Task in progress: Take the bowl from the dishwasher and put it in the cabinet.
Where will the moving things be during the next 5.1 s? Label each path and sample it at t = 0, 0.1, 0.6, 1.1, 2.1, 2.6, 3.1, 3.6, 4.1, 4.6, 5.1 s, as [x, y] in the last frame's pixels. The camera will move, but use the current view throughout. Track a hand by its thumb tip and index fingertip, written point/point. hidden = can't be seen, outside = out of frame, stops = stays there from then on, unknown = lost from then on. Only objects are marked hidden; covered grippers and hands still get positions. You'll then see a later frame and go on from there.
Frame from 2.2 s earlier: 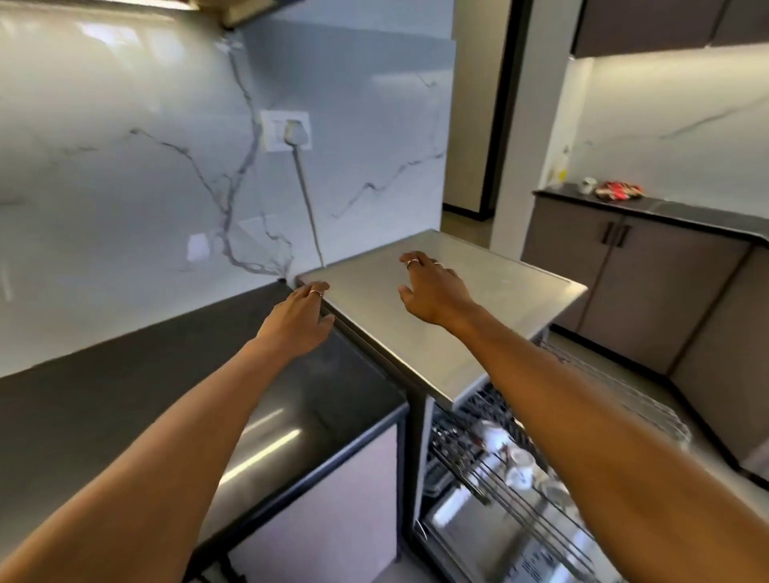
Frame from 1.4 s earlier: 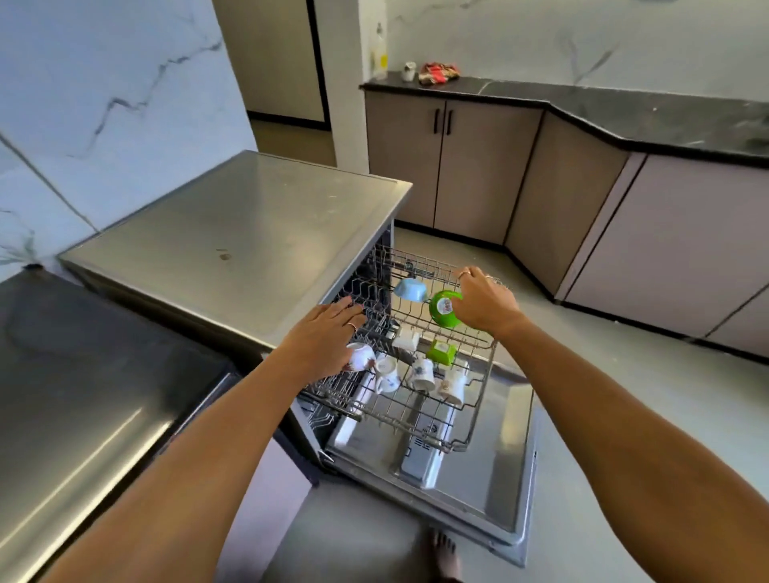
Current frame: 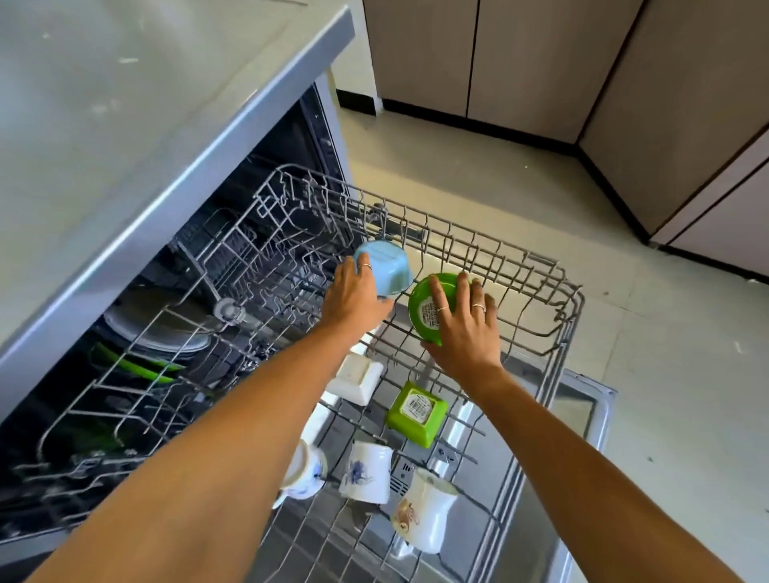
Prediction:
light blue bowl: [383, 267] [384, 267] [390, 261] [378, 266] outside hidden hidden hidden hidden hidden hidden
round green bowl: [436, 307] [433, 308] [429, 312] [433, 320] outside hidden hidden hidden hidden hidden hidden
left hand: [391, 300]/[361, 246] [395, 294]/[364, 242] [410, 280]/[365, 237] [401, 289]/[361, 239] unknown
right hand: [421, 338]/[437, 273] [416, 341]/[434, 273] [414, 339]/[433, 274] [409, 355]/[442, 288] outside unknown

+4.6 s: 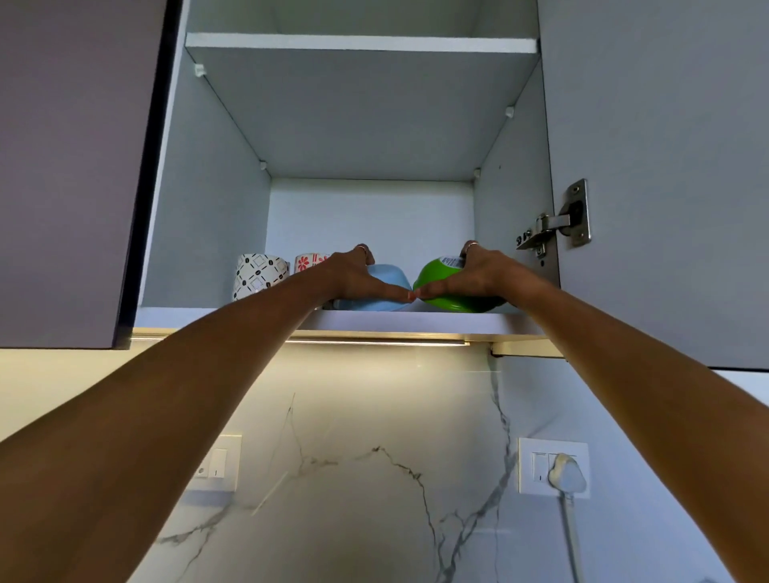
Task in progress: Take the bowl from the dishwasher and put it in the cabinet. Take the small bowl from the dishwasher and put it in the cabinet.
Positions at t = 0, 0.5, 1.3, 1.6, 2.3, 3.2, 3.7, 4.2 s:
light blue bowl: [382, 287] [403, 296] [394, 302] [393, 303] [365, 310] stops
round green bowl: [452, 285] [460, 300] [461, 307] [458, 311] [451, 327] stops
left hand: [411, 292]/[374, 266] [418, 301]/[385, 286] [396, 308]/[381, 288] [382, 311]/[380, 289] [378, 251]/[379, 245] outside unknown
right hand: [418, 289]/[459, 260] [429, 300]/[458, 289] [431, 297]/[463, 294] [443, 296]/[465, 288] [465, 267]/[473, 263] outside unknown

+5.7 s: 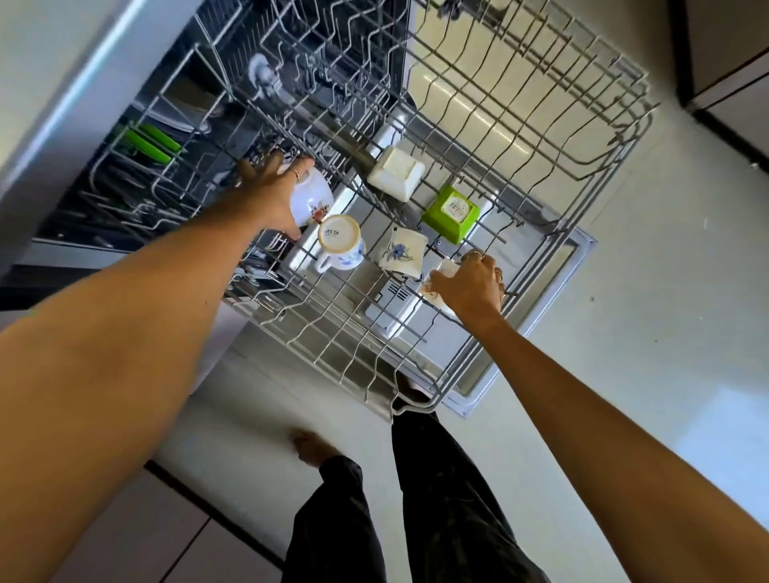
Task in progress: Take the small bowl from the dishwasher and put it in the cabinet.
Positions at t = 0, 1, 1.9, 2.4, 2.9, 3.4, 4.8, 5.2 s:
white bowl with red flowers: [306, 196] [263, 212] hidden hidden hidden hidden hidden hidden
white mug with orange pattern: [445, 286] [454, 273] hidden hidden hidden hidden hidden hidden
left hand: [296, 245]/[308, 160] [271, 259]/[256, 163] unknown

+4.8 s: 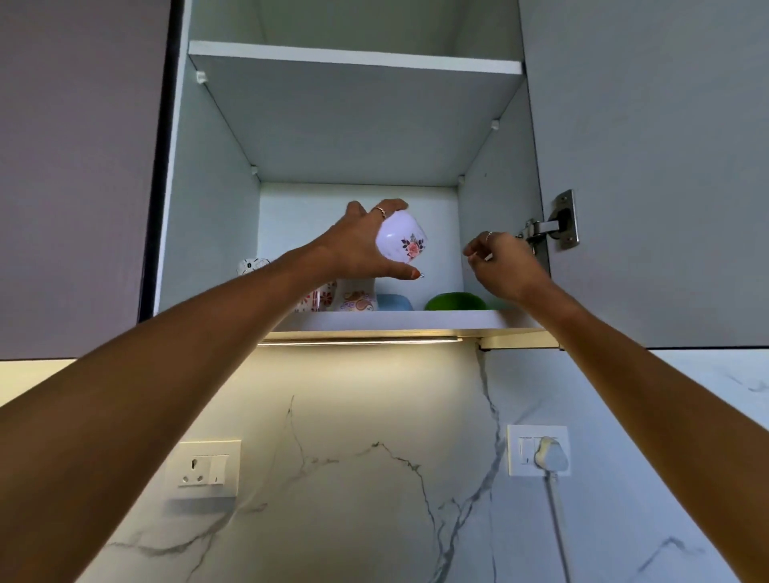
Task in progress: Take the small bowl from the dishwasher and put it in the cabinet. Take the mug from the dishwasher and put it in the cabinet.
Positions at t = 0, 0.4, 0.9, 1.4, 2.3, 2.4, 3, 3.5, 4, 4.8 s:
white bowl with red flowers: [399, 237] [437, 257] [428, 280] stops
white mug with orange pattern: [357, 296] [357, 296] hidden hidden [359, 289] [364, 288] [368, 288] [374, 287] [387, 298] [387, 298]
left hand: [417, 273]/[401, 203] [453, 285]/[439, 242] [445, 298]/[430, 280] [452, 287]/[431, 264] [362, 292]/[357, 279] [375, 286]/[357, 276] [393, 280]/[359, 272] [386, 297]/[364, 280] [381, 255]/[331, 213] unknown
right hand: [478, 256]/[467, 250] [500, 278]/[486, 253] [496, 275]/[486, 259] [500, 275]/[489, 262] [426, 273]/[425, 271] [440, 273]/[435, 270] [479, 283]/[474, 288] [483, 285]/[478, 291] [530, 360]/[514, 337] unknown

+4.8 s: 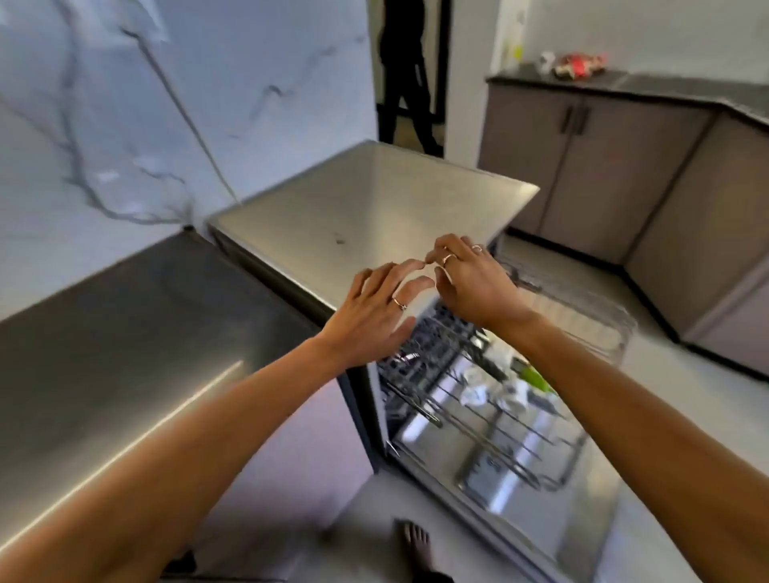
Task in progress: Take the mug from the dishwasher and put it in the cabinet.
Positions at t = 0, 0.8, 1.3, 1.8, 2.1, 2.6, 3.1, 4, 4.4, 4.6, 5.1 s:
white mug with blue flowers: [475, 386] [475, 386] [489, 391] [490, 399] [499, 397] [488, 364] [261, 283] hidden hidden hidden hidden
white mug with blue flowers: [514, 396] [514, 396] [526, 401] [540, 410] [554, 411] [551, 369] [365, 264] outside outside outside outside
left hand: [409, 321]/[426, 280] [485, 399]/[482, 363] [487, 404]/[475, 375] [489, 402]/[489, 380] [499, 401]/[495, 375] [497, 371]/[481, 331] [269, 294]/[234, 238] unknown
right hand: [443, 271]/[434, 261] [564, 399]/[567, 400] [521, 399]/[531, 410] [528, 405]/[533, 413] [542, 413]/[542, 403] [542, 364]/[536, 355] [352, 267]/[353, 243] unknown

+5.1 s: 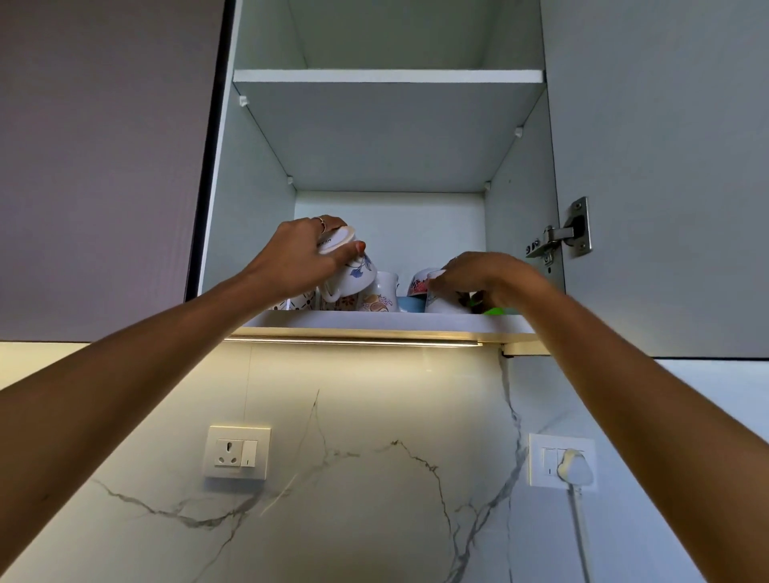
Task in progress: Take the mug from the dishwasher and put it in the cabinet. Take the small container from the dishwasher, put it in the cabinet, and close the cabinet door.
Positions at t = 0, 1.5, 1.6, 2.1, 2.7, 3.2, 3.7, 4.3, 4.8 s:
white mug with blue flowers: [346, 266] [394, 236] [398, 246] [400, 253] [400, 253] [402, 252] [401, 252] [401, 252] hidden
white mug with blue flowers: [447, 295] [427, 293] [428, 294] [427, 293] [427, 293] [427, 293] [427, 293] [427, 293] hidden
left hand: [362, 238]/[353, 231] [415, 212]/[409, 221] [416, 223]/[412, 232] [411, 233]/[410, 251] [415, 230]/[402, 238] [413, 226]/[400, 240] [368, 228]/[344, 212] [307, 194]/[299, 216] [448, 135]/[417, 138]
right hand: [428, 286]/[435, 295] [426, 280]/[436, 276] [431, 265]/[439, 275] [457, 235]/[461, 266] [460, 237]/[462, 267] [468, 235]/[467, 266] [480, 235]/[472, 252] [500, 299]/[501, 302] outside

